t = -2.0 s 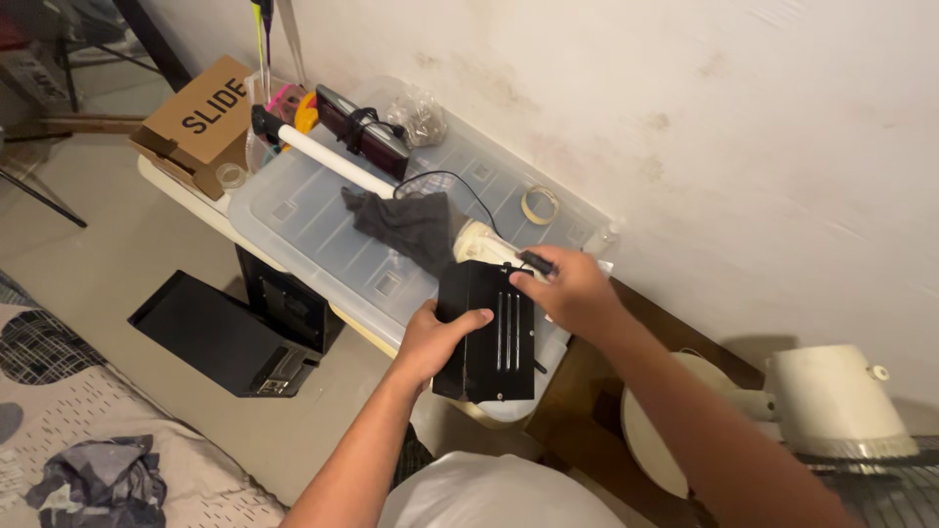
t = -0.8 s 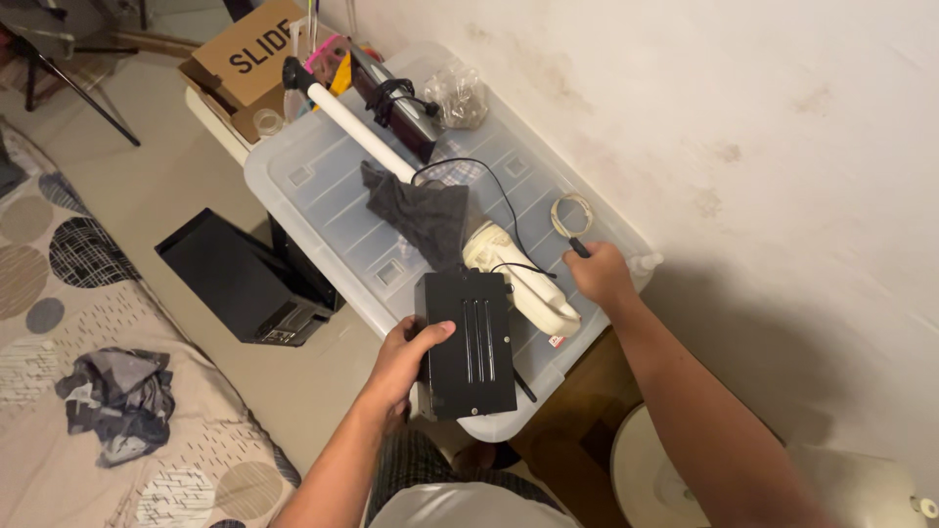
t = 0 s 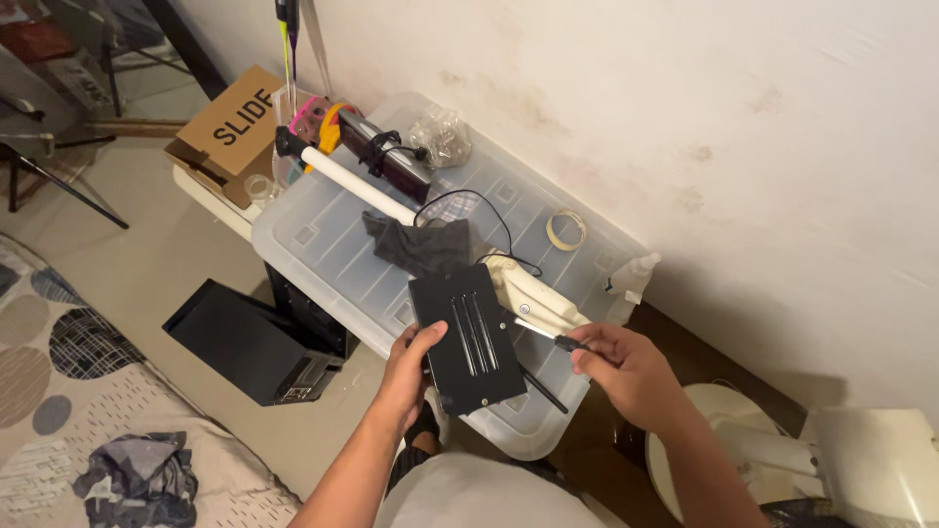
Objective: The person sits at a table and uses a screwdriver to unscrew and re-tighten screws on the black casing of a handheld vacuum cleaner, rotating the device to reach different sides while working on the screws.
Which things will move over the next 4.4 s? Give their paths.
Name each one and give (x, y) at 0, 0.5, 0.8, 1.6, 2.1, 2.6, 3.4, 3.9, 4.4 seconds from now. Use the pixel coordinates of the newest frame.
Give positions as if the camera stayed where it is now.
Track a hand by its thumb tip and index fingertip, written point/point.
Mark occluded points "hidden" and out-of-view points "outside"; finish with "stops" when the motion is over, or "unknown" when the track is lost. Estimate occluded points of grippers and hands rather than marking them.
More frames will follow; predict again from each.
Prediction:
black vented metal casing: (467, 340) (480, 395) (481, 426) (516, 457) (518, 448) (525, 455) (533, 451) (533, 449) (538, 457)
black-handled screwdriver: (558, 339) (577, 409) (582, 442) (606, 464) (608, 445) (598, 429) (600, 437) (599, 441) (627, 466)
left hand: (437, 327)/(444, 325) (456, 384)/(453, 372) (458, 414)/(455, 401) (511, 450)/(482, 417) (518, 439)/(484, 406) (544, 449)/(483, 408) (552, 449)/(491, 406) (552, 445)/(491, 404) (555, 459)/(495, 408)
right hand: (575, 352)/(565, 338) (590, 423)/(587, 410) (598, 459)/(595, 444) (637, 481)/(639, 472) (620, 462)/(625, 449) (613, 438)/(640, 463) (606, 445)/(635, 470) (613, 451)/(626, 476) (620, 465)/(629, 487)

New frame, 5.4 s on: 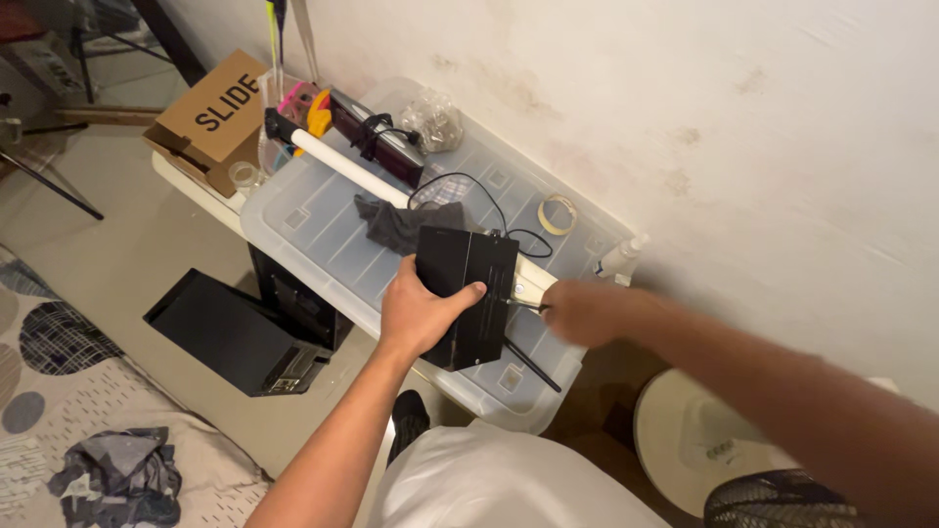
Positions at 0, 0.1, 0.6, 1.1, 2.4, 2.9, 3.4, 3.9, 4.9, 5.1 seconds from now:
black vented metal casing: (465, 295) (462, 296) (424, 316) (404, 302) (407, 273) (410, 289) (419, 294) (420, 299) (417, 307) (418, 307)
black-handled screwdriver: (538, 307) (535, 305) (491, 331) (464, 328) (459, 299) (466, 306) (473, 309) (478, 313) (473, 322) (470, 321)
left hand: (479, 289)/(431, 266) (471, 288)/(429, 267) (432, 310)/(389, 294) (413, 293)/(366, 253) (417, 257)/(378, 223) (415, 266)/(375, 239) (425, 274)/(383, 245) (428, 279)/(383, 249) (425, 287)/(381, 253) (427, 287)/(381, 251)
right hand: (541, 319)/(546, 326) (553, 314)/(543, 324) (496, 336)/(502, 354) (464, 331)/(474, 345) (482, 325)/(484, 314) (481, 311)/(478, 321) (478, 312)/(495, 323) (477, 320)/(502, 325) (475, 327)/(511, 342) (477, 324)/(494, 336)

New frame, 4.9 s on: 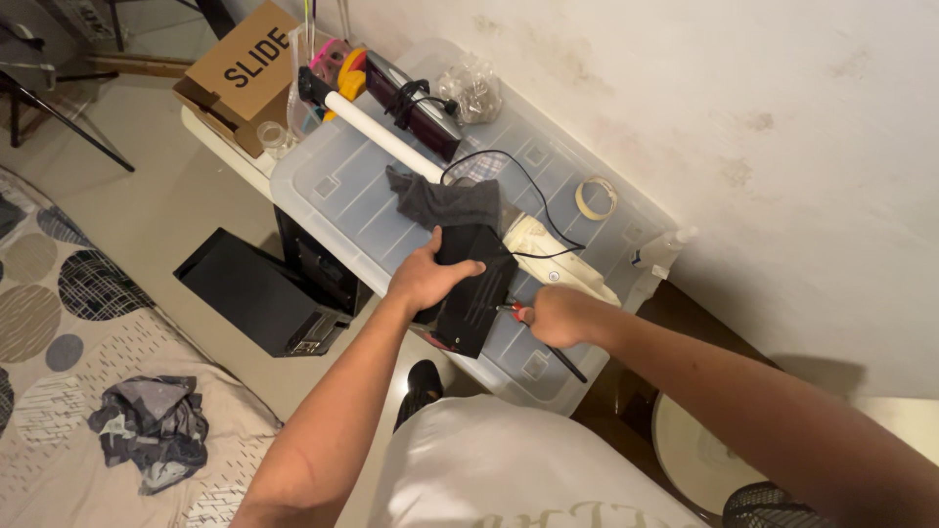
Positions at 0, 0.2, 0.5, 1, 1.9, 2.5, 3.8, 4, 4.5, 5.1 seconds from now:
right hand: (523, 314)/(558, 332) (525, 311)/(541, 324) (525, 316)/(546, 327) (524, 318)/(548, 330) (520, 308)/(545, 323) (522, 320)/(542, 317) (519, 316)/(544, 302) (525, 299)/(543, 309) (526, 308)/(543, 315) (528, 320)/(534, 300)

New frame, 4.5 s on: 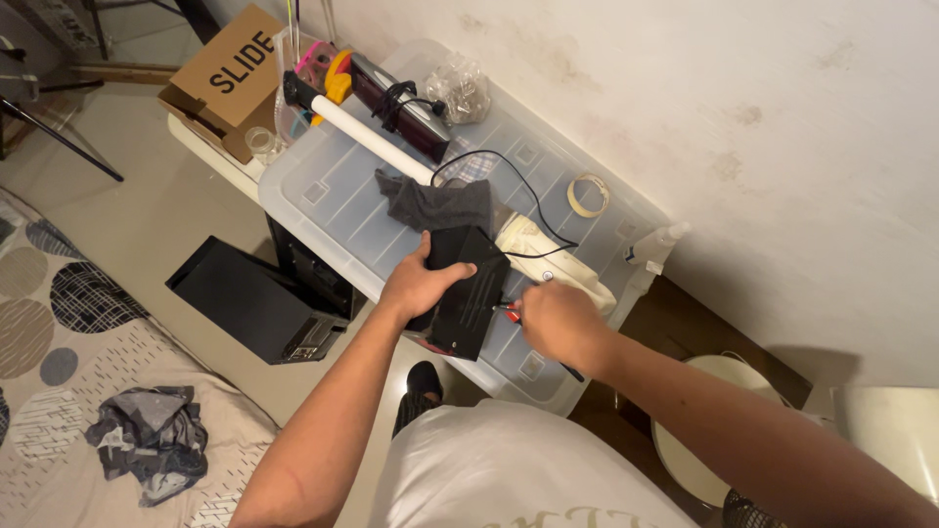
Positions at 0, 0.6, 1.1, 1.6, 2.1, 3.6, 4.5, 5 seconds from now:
black vented metal casing: (459, 290) (458, 292) (458, 290) (457, 290) (457, 290) (458, 291) (465, 306) (473, 306)
black-handled screwdriver: (516, 307) (519, 308) (520, 306) (518, 306) (525, 306) (582, 318) (526, 297) (530, 299)
left hand: (469, 272)/(417, 237) (467, 272)/(417, 238) (467, 270)/(416, 237) (467, 269)/(417, 237) (465, 268)/(419, 238) (450, 266)/(421, 249) (446, 285)/(437, 254) (449, 280)/(467, 286)
right hand: (517, 309)/(534, 315) (519, 320)/(525, 300) (513, 313)/(535, 305) (516, 309)/(531, 308) (529, 318)/(529, 300) (569, 323)/(568, 326) (502, 308)/(503, 306) (521, 302)/(515, 294)

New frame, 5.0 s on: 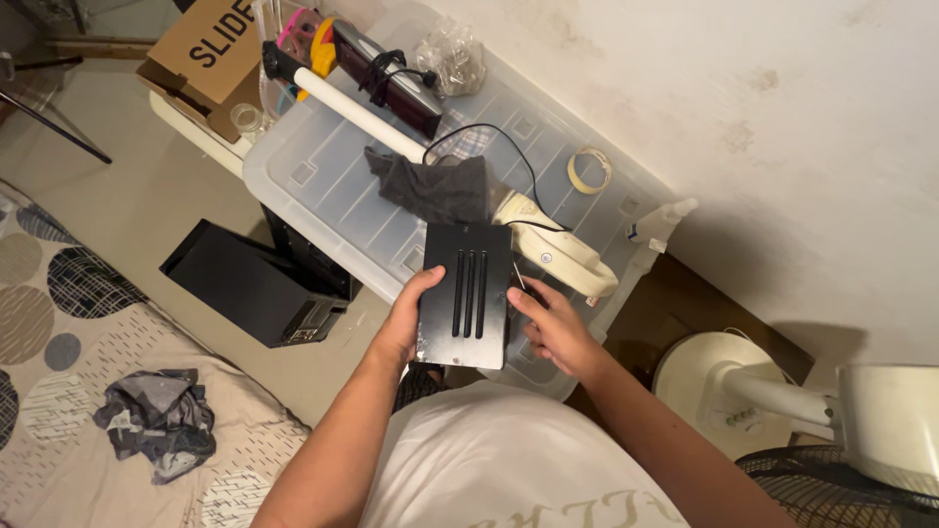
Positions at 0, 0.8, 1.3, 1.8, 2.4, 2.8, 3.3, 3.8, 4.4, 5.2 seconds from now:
black vented metal casing: (464, 295) (452, 269) (444, 265) (444, 267) (441, 266) (444, 262) (447, 254) (441, 247) stops
black-handled screwdriver: (524, 286) (518, 340) (509, 330) (508, 328) (508, 331) (505, 327) (498, 328) (488, 317) stops
left hand: (437, 268)/(458, 273) (441, 251)/(397, 226) (449, 249)/(384, 221) (451, 251)/(382, 222) (450, 251)/(381, 222) (458, 248)/(382, 206) (465, 245)/(387, 184) (457, 238)/(383, 182) stops
right hand: (514, 290)/(508, 280) (523, 350)/(528, 351) (513, 339)/(518, 338) (511, 338)/(518, 341) (513, 339)/(516, 345) (513, 332)/(517, 344) (499, 324)/(506, 342) (491, 324)/(510, 335) (495, 322)/(505, 340) (492, 321)/(503, 341)

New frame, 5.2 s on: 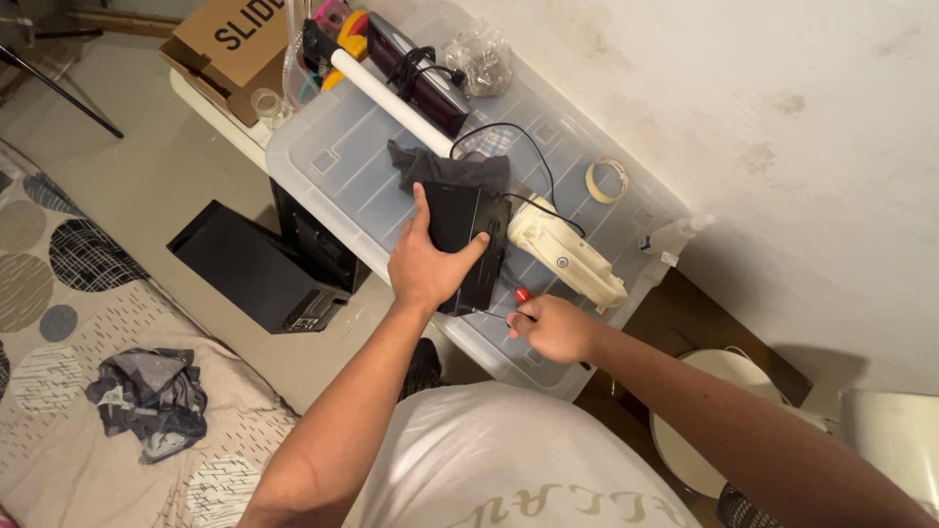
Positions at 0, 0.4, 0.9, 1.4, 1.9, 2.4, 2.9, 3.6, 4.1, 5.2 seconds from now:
right hand: (512, 319)/(520, 340) (511, 329)/(520, 321) (512, 322)/(532, 340) (513, 320)/(530, 337) (511, 320)/(528, 338) (509, 328)/(515, 315) (505, 319)/(523, 344) (505, 323)/(514, 314) (508, 318)/(519, 311) (512, 323)/(524, 321)

